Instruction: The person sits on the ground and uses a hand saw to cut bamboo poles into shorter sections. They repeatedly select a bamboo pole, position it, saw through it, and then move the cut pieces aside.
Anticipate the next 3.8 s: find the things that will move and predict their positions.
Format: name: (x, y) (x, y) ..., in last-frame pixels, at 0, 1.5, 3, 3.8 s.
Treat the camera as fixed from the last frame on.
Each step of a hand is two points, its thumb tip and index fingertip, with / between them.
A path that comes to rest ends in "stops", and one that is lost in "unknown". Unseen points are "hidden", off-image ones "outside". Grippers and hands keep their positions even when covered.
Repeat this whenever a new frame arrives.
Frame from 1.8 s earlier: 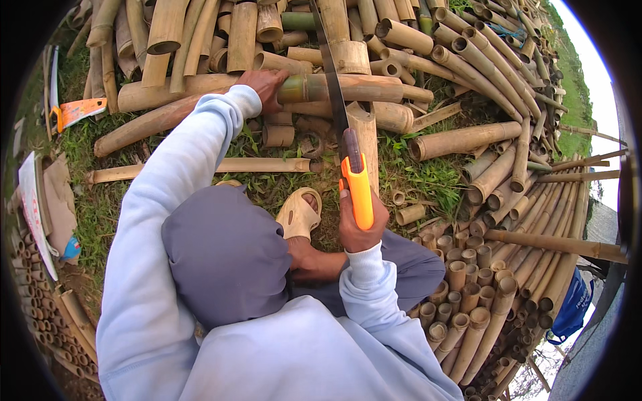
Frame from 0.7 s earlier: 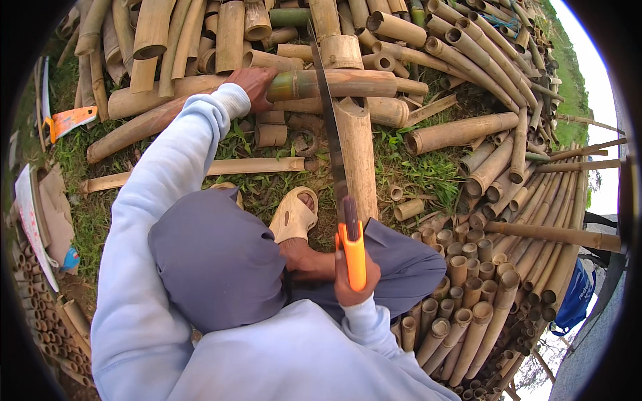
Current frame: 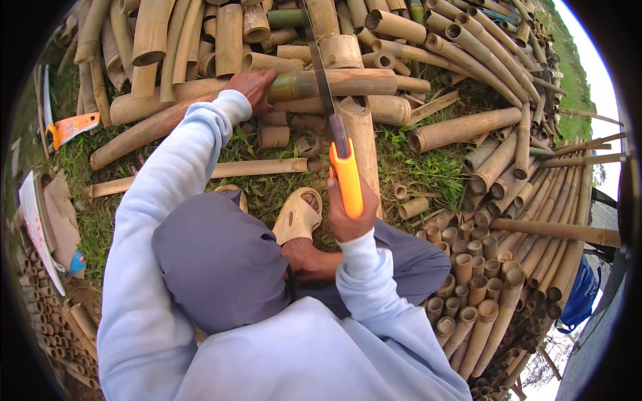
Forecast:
hand saw with orange handle: (336, 120) (334, 165) (338, 170) (324, 141)
right hand: (334, 193)/(336, 188) (336, 227)/(339, 220) (341, 231)/(345, 220) (335, 212)/(337, 204)

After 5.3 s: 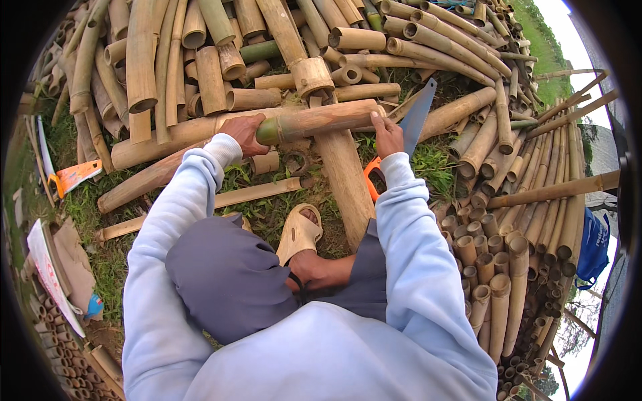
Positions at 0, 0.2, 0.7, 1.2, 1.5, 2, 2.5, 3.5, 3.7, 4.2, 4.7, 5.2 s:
bamboo pole with green node: (186, 161) (178, 162) (178, 162) (188, 167) (184, 177) (301, 84) (523, 296) (426, 317) (431, 320) (446, 333) hidden hidden
short reddish-tan bamboo section: hidden hidden hidden (368, 143) (341, 88) hidden hidden hidden hidden (266, 61) (266, 61) (259, 58)
left hand: (264, 146)/(258, 125) (261, 140)/(254, 118) (261, 141)/(255, 120) (263, 154)/(259, 130) (264, 168)/(255, 141) (299, 115)/(290, 75) (506, 291)/(553, 264) (380, 60)/(396, 25) outside (190, 63)/(202, 21) (318, 311)/(342, 281) (309, 331)/(330, 304)
right hand: (372, 115)/(375, 116) (366, 107)/(372, 108) (359, 115)/(371, 123) (396, 152)/(397, 165) (377, 98)/(378, 105) (292, 160)/(300, 145) (407, 188)/(416, 172) (453, 348)/(443, 356) (460, 343)/(457, 354) (506, 285)/(503, 285) (363, 105)/(359, 101) (286, 45)/(287, 51)

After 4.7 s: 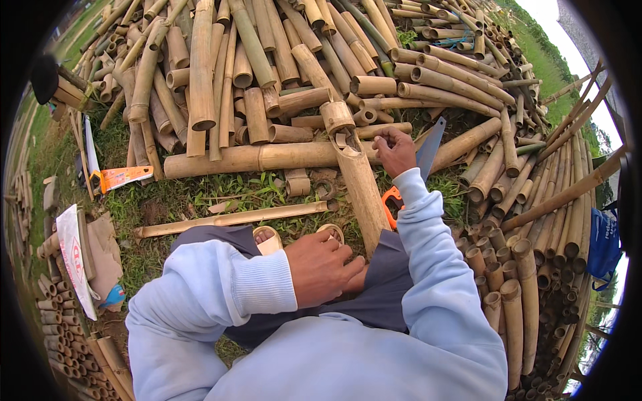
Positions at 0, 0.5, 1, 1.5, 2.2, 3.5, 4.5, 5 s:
long tan bamboo pole: (451, 98) (451, 98) (451, 98) (451, 98) (451, 98) (416, 106) (385, 133) (362, 104)
left hand: (335, 290)/(356, 261) (326, 293)/(345, 271) (319, 296)/(350, 273) (333, 289)/(351, 270) (335, 290)/(355, 259) (334, 244)/(347, 207) (335, 254)/(348, 222) (340, 254)/(351, 225)
right hand: (376, 137)/(373, 135) (316, 92)/(317, 97) (305, 146)/(306, 132) (403, 214)/(403, 214) (397, 115)/(401, 117) (353, 96)/(357, 89) (391, 121)/(402, 145) (380, 95)/(375, 103)

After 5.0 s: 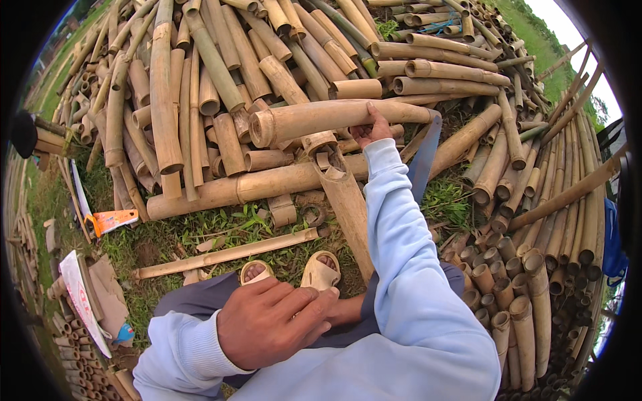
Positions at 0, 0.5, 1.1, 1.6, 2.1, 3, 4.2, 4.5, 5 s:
long tan bamboo pole: (346, 113) (241, 196) (258, 188) (234, 205) (236, 196) (235, 197) (235, 197) (235, 197) (280, 186)
thin split bamboo strip: (229, 254) (229, 254) (229, 254) (229, 254) (229, 254) (205, 236) (215, 194) (285, 169) (272, 177)
left hand: (318, 326)/(327, 299) (311, 323)/(321, 299) (325, 335)/(328, 312) (329, 332)/(327, 313) (324, 334)/(319, 324) (333, 327)/(328, 317) (329, 333)/(332, 314) (269, 246)/(276, 204) (272, 200)/(264, 169)
right hand: (366, 102)/(362, 110) (228, 195)/(236, 198) (315, 183)/(297, 153) (274, 206)/(258, 182) (274, 195)/(261, 172) (295, 219)/(279, 209) (287, 178)/(280, 160) (284, 183)/(280, 165) (340, 173)/(345, 161)

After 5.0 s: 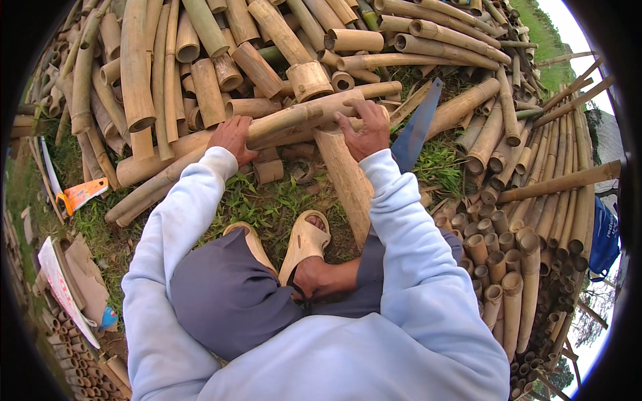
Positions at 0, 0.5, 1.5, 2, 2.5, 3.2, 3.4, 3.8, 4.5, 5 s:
hand saw with orange handle: (411, 140) (405, 148) (441, 149) (343, 166) (322, 159) (332, 205) (306, 121) (324, 167) (326, 173) (332, 192)
long tan bamboo pole: (266, 137) (249, 140) (237, 142) (237, 145) (236, 143) (238, 146) (240, 143) (238, 146) (247, 140) (237, 145)
thin split bamboo strip: (256, 128) (245, 132) (225, 139) (230, 138) (230, 136) (181, 166) (182, 164) (181, 165) (170, 174) (178, 168)
left hand: (257, 153)/(248, 119) (244, 152)/(238, 127) (240, 154)/(231, 118) (239, 155)/(231, 123) (237, 154)/(231, 124) (235, 157)/(238, 123) (238, 154)/(239, 121) (235, 157)/(236, 122) (239, 152)/(238, 117) (236, 151)/(235, 117)
right hand: (336, 123)/(342, 110) (375, 194)/(381, 186) (428, 184)/(435, 185) (351, 224)/(355, 211) (329, 223)/(330, 213) (341, 242)/(341, 233) (323, 181)/(328, 183) (336, 223)/(340, 222) (348, 217)/(347, 214) (349, 241)/(349, 228)

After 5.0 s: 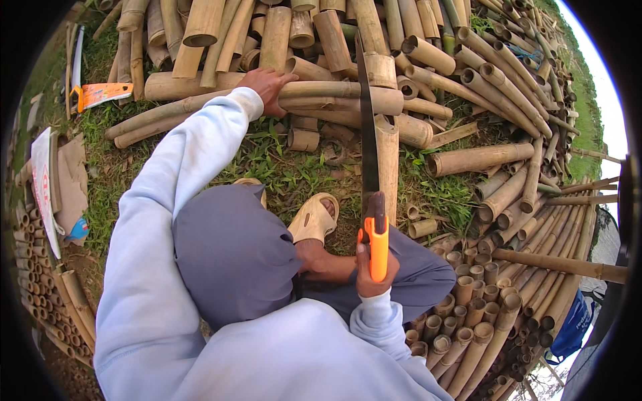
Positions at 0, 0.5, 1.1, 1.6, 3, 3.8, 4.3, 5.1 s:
hand saw with orange handle: (372, 188) (371, 203) (370, 213) (371, 207) (369, 219) (368, 204) (369, 228) (365, 162)
thin split bamboo strip: (226, 97) (223, 97) (223, 97) (227, 96) (223, 96) (219, 97) (222, 99) (276, 95)
left hand: (282, 108)/(295, 75) (277, 110)/(293, 77) (278, 113)/(291, 77) (279, 111)/(294, 72) (279, 109)/(293, 69) (277, 106)/(290, 64) (278, 111)/(290, 67) (330, 22)/(322, 19)
right hand: (361, 241)/(366, 228) (357, 247)/(363, 232) (355, 260)/(364, 243) (356, 251)/(363, 239) (354, 260)/(361, 247) (354, 251)/(363, 238) (357, 264)/(363, 253) (353, 212)/(354, 201)

